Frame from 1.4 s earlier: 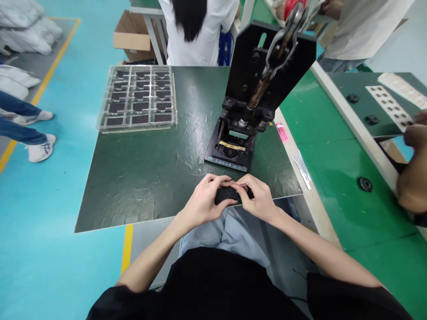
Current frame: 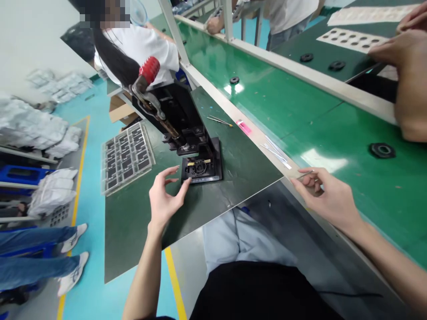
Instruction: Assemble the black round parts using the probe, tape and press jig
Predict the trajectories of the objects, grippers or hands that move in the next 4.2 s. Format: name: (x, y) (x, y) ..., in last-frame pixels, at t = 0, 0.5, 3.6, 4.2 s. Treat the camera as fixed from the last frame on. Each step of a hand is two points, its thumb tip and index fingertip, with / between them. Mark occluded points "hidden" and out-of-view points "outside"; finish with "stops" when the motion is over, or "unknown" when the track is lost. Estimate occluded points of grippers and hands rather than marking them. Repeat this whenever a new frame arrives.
thin metal probe: (306, 175) (300, 180) (291, 181) (291, 181)
press lever with red handle: (149, 71) (149, 71) hidden (94, 53)
left hand: (188, 177)/(177, 167) (105, 72)/(117, 67) (202, 150)/(187, 167) (97, 85)/(125, 61)
right hand: (293, 181)/(298, 174) (290, 194)/(289, 187) (209, 188)/(205, 172) (195, 182)/(200, 163)

